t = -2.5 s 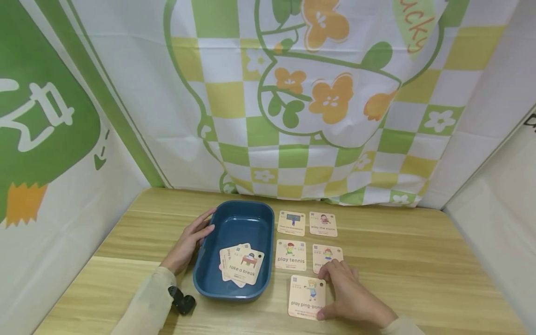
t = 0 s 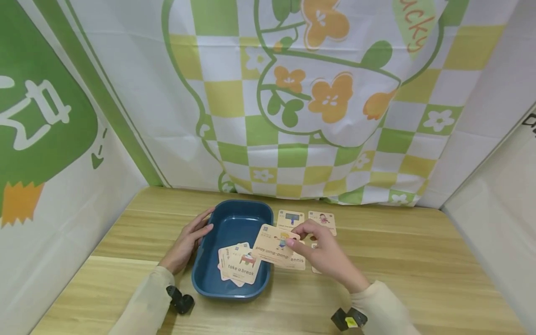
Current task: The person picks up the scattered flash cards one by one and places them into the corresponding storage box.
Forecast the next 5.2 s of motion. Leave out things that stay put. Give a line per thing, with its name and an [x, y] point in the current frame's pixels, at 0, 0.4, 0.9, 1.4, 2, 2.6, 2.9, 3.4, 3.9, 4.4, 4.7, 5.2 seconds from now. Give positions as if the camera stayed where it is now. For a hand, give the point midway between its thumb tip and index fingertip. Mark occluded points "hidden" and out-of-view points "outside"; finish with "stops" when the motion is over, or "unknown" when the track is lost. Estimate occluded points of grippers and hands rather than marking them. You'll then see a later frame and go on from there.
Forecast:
play ping-pong flash card: [277, 246] [265, 243] [252, 245] [250, 254] [241, 264] stops
skipping rope flash card: [316, 269] [316, 269] [316, 269] [316, 269] [316, 269] [316, 269] [316, 269] [316, 269] [316, 269] [331, 260] stops
right hand: [280, 240] [268, 237] [256, 239] [252, 246] [251, 250] [269, 249] [284, 247] [310, 245] [322, 254] [326, 260] [327, 261] [330, 257]

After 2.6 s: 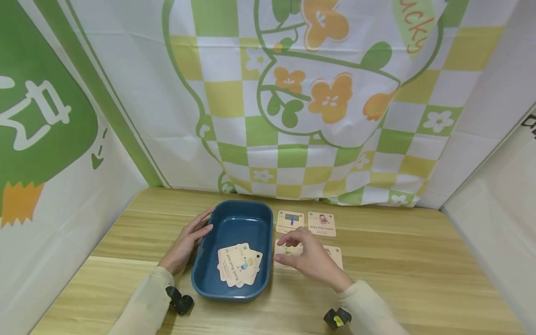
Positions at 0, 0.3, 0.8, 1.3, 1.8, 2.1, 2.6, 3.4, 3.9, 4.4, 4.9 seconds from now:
skipping rope flash card: [332, 256] [332, 256] [332, 256] [332, 256] [329, 261] [328, 261] [329, 260] [329, 258] [326, 253] [315, 241] [288, 238]
right hand: [269, 250] [284, 247] [310, 246] [322, 254] [326, 260] [326, 261] [329, 257] [329, 251] [327, 245] [316, 235] [291, 232]

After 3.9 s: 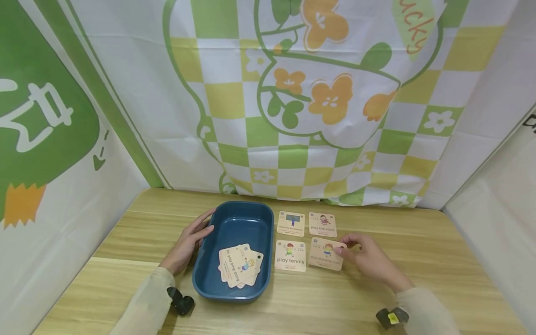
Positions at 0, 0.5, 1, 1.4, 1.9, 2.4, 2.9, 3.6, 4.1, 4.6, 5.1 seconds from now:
skipping rope flash card: [327, 254] [315, 242] [288, 238] [266, 240] [253, 245] [252, 251] [240, 260] stops
right hand: [327, 246] [317, 235] [291, 233] [269, 234] [256, 239] [254, 245] [256, 246] [282, 245] [290, 255] [292, 255] [293, 250]

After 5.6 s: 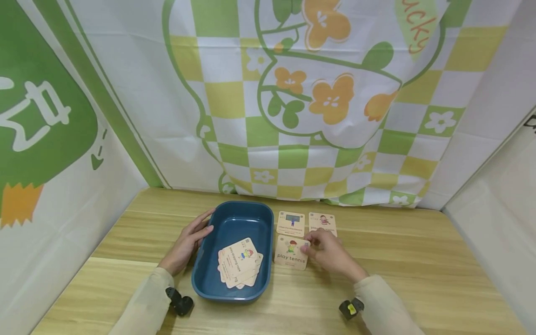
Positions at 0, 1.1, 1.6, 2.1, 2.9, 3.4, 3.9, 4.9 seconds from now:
play tennis flash card: [292, 252] [292, 235] [260, 236] [251, 247] [242, 258] stops
right hand: [294, 246] [297, 230] [267, 230] [255, 240] [256, 245] [274, 239] [304, 228] [318, 225]

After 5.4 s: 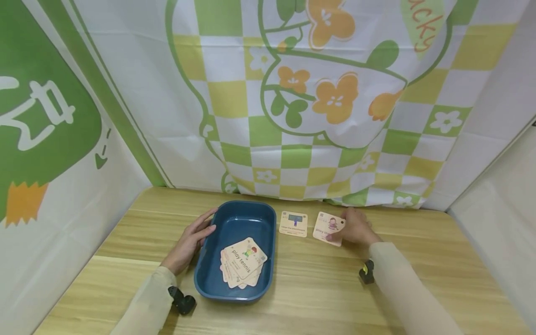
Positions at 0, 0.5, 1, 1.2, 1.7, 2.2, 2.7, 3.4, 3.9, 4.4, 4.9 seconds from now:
play the violin flash card: [329, 229] [333, 229] [333, 230] [332, 226] [325, 217] [289, 229] [259, 242] [251, 259] [244, 264] stops
right hand: [325, 228] [330, 227] [331, 227] [330, 223] [324, 215] [289, 227] [259, 239] [255, 249] [259, 247] [280, 231] [287, 225]

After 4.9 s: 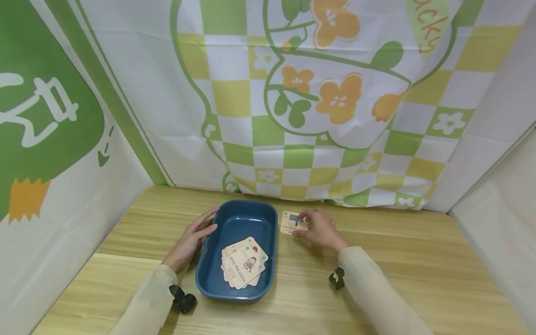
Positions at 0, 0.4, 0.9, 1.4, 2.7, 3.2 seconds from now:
blackboard flash card: [294, 223] [295, 223] [296, 228] [299, 230] [294, 226] [253, 246]
right hand: [288, 225] [291, 222] [294, 228] [299, 227] [295, 224] [256, 240]

